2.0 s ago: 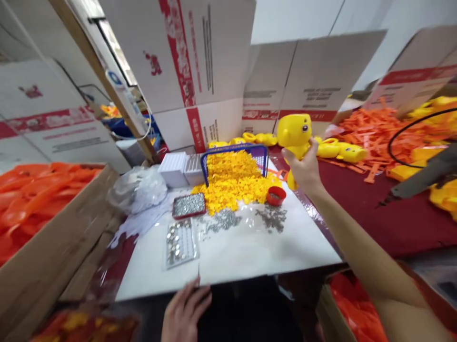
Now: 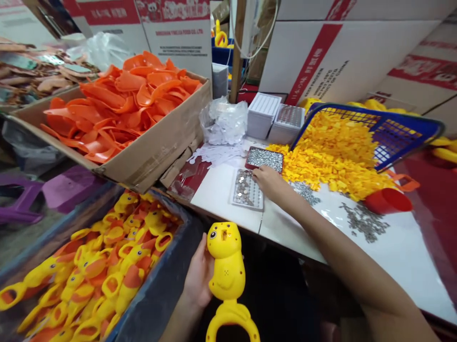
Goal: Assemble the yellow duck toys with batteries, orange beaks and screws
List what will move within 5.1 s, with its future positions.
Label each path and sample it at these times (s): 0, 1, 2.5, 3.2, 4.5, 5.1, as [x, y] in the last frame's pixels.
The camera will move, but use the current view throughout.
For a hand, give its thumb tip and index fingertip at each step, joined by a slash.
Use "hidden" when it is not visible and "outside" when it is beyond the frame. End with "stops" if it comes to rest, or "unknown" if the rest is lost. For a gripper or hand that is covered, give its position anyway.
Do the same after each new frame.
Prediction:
yellow duck toy body: [228, 278] [225, 279] [228, 281] [226, 285] [241, 286] [259, 285]
silver button batteries: hidden hidden hidden hidden [276, 220] [288, 230]
left hand: [212, 234]/[230, 233] [209, 237]/[227, 236] [211, 239]/[227, 237] [212, 242]/[225, 237] [227, 219]/[247, 219] [258, 212]/[259, 223]
right hand: [255, 175]/[253, 182] [258, 180]/[253, 182] [260, 185]/[252, 190] [261, 185]/[251, 188] [280, 221]/[274, 220] [294, 248]/[293, 234]

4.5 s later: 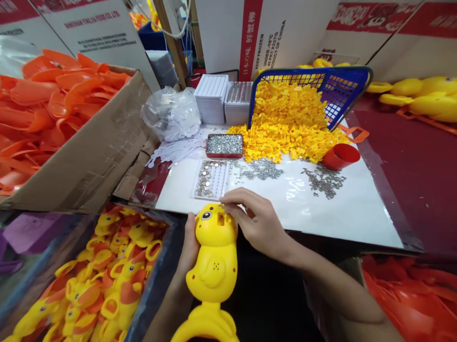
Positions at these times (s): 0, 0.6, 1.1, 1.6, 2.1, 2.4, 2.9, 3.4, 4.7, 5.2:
yellow duck toy body: [214, 274] [221, 270] [222, 267] [232, 261] [235, 265] [245, 259] [259, 241] [260, 235] [263, 211] [270, 211]
silver button batteries: [223, 203] [237, 210] [249, 216] [249, 216] [252, 227] [262, 226] hidden hidden [266, 179] [265, 180]
left hand: [192, 213]/[215, 208] [213, 200]/[225, 208] [214, 198]/[226, 202] [215, 203]/[226, 206] [221, 210]/[224, 206] [238, 207]/[236, 204] [247, 190]/[249, 189] [248, 189]/[252, 184] [239, 177]/[239, 198] [269, 188]/[257, 167]
right hand: [228, 204]/[220, 204] [248, 226]/[238, 213] [251, 220]/[250, 215] [256, 228]/[248, 219] [254, 232]/[251, 231] [264, 229]/[259, 234] [279, 211]/[269, 216] [275, 204]/[273, 194] [275, 156]/[269, 157] [301, 209]/[287, 204]

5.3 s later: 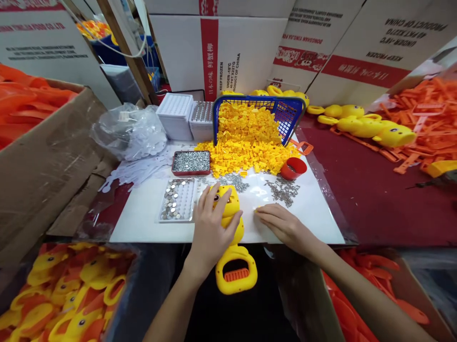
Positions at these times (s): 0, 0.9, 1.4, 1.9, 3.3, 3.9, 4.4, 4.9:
yellow duck toy body: [234, 231] [242, 251] [245, 256] [243, 255] [246, 252] [280, 263] stops
small yellow battery cover: [255, 210] [242, 220] [246, 223] [244, 223] hidden hidden hidden hidden
small metal screw: hidden hidden hidden hidden [252, 216] [289, 233] [287, 231] [305, 229]
left hand: [236, 210]/[232, 192] [243, 232]/[241, 210] [243, 233]/[252, 219] [238, 230]/[247, 219] [244, 217]/[251, 216] [284, 229]/[289, 233] [283, 229]/[289, 231] [283, 229]/[284, 220]
right hand: [263, 222]/[254, 217] [252, 228]/[241, 223] [262, 198]/[254, 194] [265, 186]/[262, 193] unknown

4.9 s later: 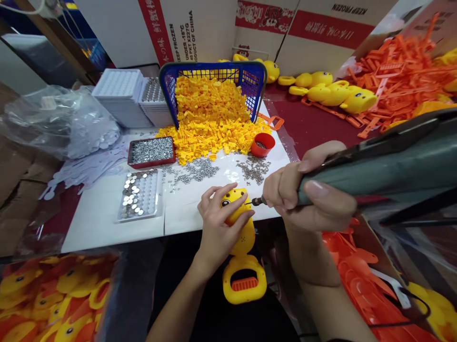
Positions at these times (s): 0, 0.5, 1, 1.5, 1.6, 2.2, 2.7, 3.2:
yellow duck toy body: [243, 238] [244, 238] [242, 242] [240, 242] [239, 240] [235, 241] [235, 282] [205, 284]
orange lower beak: hidden hidden hidden hidden hidden hidden [275, 248] [224, 233]
left hand: [248, 206]/[250, 196] [248, 207]/[249, 197] [248, 209]/[249, 201] [241, 211]/[250, 204] [243, 212]/[246, 199] [243, 217]/[226, 191] [246, 259]/[232, 213] [212, 256]/[201, 219]
right hand: [311, 180]/[320, 177] [270, 182]/[276, 176] [302, 188]/[302, 177] [401, 149]/outside [409, 170]/[451, 172] [317, 219]/[321, 221] [275, 211]/[280, 206] [222, 203]/[222, 210]

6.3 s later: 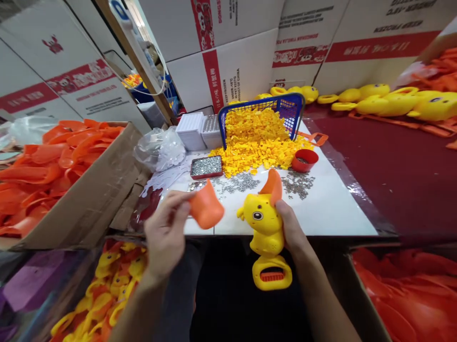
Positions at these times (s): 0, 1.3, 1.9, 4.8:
yellow duck toy body: [267, 237] [267, 240] [263, 238] [273, 198]
orange lower beak: [273, 186] [263, 193] [264, 194] [308, 185]
orange upper beak: [206, 206] [238, 195] [238, 195] [320, 202]
left hand: [201, 200]/[208, 194] [240, 190]/[230, 190] [241, 185]/[233, 191] [270, 199]/[269, 186]
right hand: [275, 197]/[258, 199] [260, 205]/[250, 202] [260, 204]/[253, 204] unknown

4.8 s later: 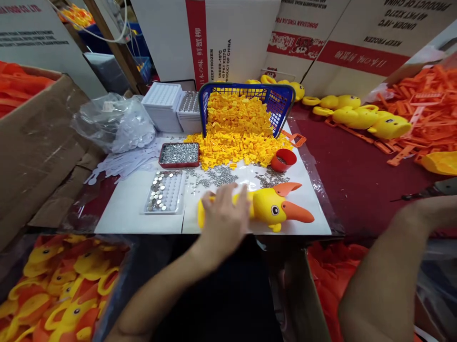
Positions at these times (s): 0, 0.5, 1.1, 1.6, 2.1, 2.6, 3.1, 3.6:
grey electric screwdriver: [441, 189] [443, 201] [446, 227] [448, 233] outside outside outside [448, 228]
small metal screw: hidden hidden [213, 173] [251, 221] [273, 237] [275, 237] [276, 234] [297, 217]
left hand: [247, 200]/[248, 186] [214, 178]/[218, 185] [212, 174]/[215, 176] [254, 216]/[244, 223] [275, 231]/[266, 244] [277, 229]/[266, 239] [279, 227]/[272, 239] [273, 204]/[262, 203]

